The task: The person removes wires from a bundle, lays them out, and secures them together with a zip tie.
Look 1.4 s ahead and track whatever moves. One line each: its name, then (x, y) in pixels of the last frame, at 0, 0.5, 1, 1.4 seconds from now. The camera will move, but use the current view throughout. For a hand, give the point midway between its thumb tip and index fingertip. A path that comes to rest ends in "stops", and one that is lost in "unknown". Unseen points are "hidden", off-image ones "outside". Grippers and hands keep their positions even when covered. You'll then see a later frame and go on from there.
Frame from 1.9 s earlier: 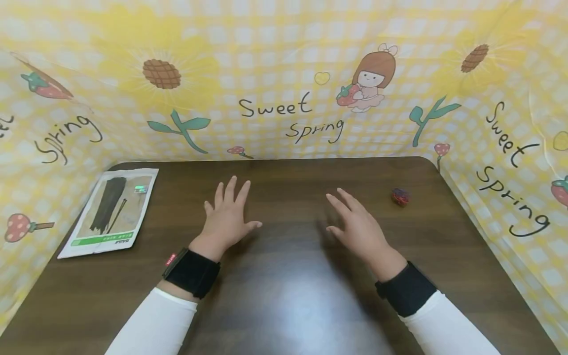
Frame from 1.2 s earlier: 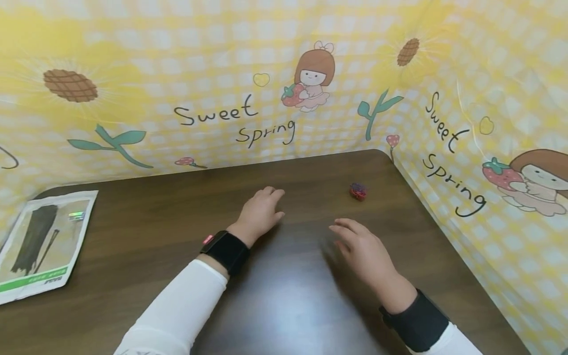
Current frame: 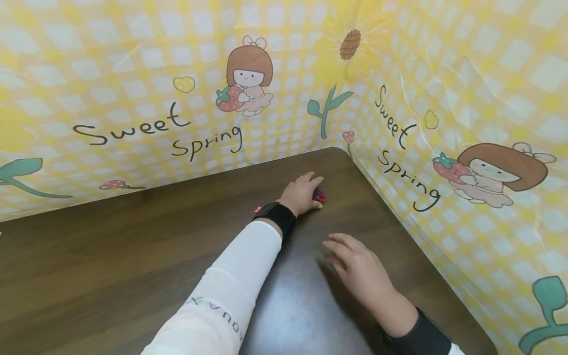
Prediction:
tangled red and black wire bundle: (319, 196) (323, 197) (311, 192) (266, 191)
left hand: (314, 192) (319, 196) (305, 194) (260, 195)
right hand: (318, 251) (318, 251) (315, 252) (292, 248)

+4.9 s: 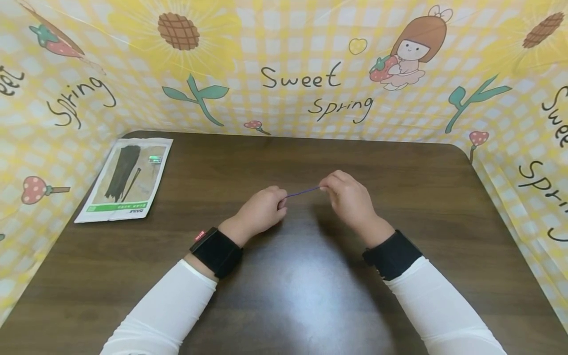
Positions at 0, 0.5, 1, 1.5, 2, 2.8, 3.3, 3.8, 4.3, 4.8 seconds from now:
tangled red and black wire bundle: hidden hidden hidden (261, 221) hidden hidden hidden hidden (204, 203) (204, 203)
blue wire: (303, 192) (307, 190) (302, 192) (302, 190) (291, 186) (273, 191) (277, 190) (293, 186) (310, 194) (317, 199)
left hand: (273, 208) (276, 200) (267, 202) (262, 204) (246, 206) (224, 199) (224, 195) (237, 188) (255, 193) (261, 200)
right hand: (312, 188) (324, 188) (321, 187) (325, 187) (321, 183) (306, 190) (312, 190) (329, 189) (350, 195) (356, 201)

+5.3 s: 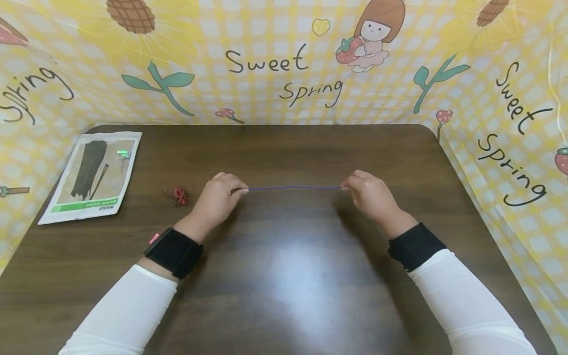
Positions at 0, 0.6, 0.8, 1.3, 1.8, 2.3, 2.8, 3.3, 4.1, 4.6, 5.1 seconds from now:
blue wire: (296, 186) (298, 195) (299, 199) (294, 202) (291, 202) (291, 203) stops
left hand: (239, 191) (244, 201) (244, 204) (240, 206) (236, 206) (238, 206) (239, 206) (238, 207) (198, 186) (193, 189) (188, 191)
right hand: (335, 187) (339, 195) (338, 199) (330, 203) (329, 203) (329, 203) (329, 204) (327, 199) (317, 202) (310, 208) (312, 210)

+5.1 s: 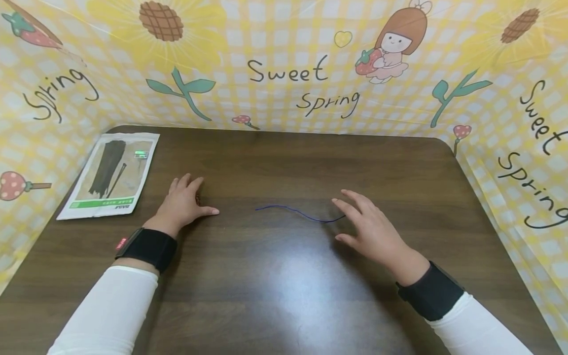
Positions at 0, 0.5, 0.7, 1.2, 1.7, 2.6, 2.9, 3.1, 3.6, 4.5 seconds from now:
tangled red and black wire bundle: hidden hidden hidden hidden hidden (250, 193) (259, 197) (263, 198) (274, 204) (289, 207)
left hand: (202, 194) (194, 193) (192, 195) (187, 197) (195, 191) (247, 193) (257, 193) (262, 193) (275, 197) (292, 200)

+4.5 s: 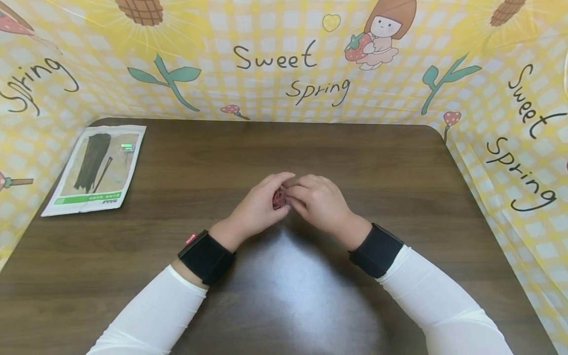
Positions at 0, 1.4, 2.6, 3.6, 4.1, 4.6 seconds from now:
tangled red and black wire bundle: (280, 198) (264, 197) hidden hidden hidden hidden
thin brown wire: hidden hidden (288, 190) (295, 182) stops
left hand: (283, 191) (266, 198) (255, 196) (253, 196) (253, 193) (251, 192)
right hand: (278, 196) (283, 197) (302, 188) (316, 177) (316, 172) (320, 168)

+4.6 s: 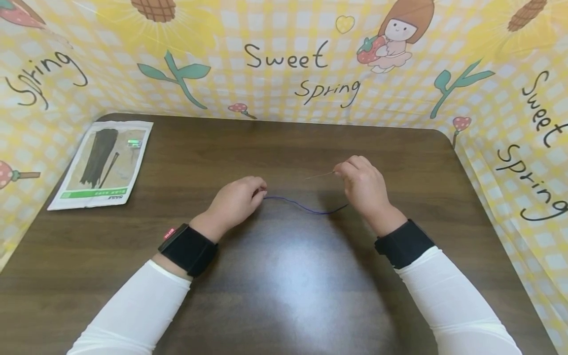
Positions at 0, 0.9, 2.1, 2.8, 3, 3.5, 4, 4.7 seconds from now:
tangled red and black wire bundle: hidden hidden hidden (247, 195) (246, 196) (238, 192) (228, 187) (223, 184)
thin brown wire: (302, 179) (302, 179) (308, 179) (305, 175) (304, 175) (299, 173) (292, 170) (288, 167)
left hand: (258, 192) (253, 189) (262, 196) (254, 193) (251, 193) (242, 192) (233, 187) (226, 186)
right hand: (329, 170) (329, 167) (338, 167) (339, 164) (339, 164) (337, 161) (332, 160) (328, 160)

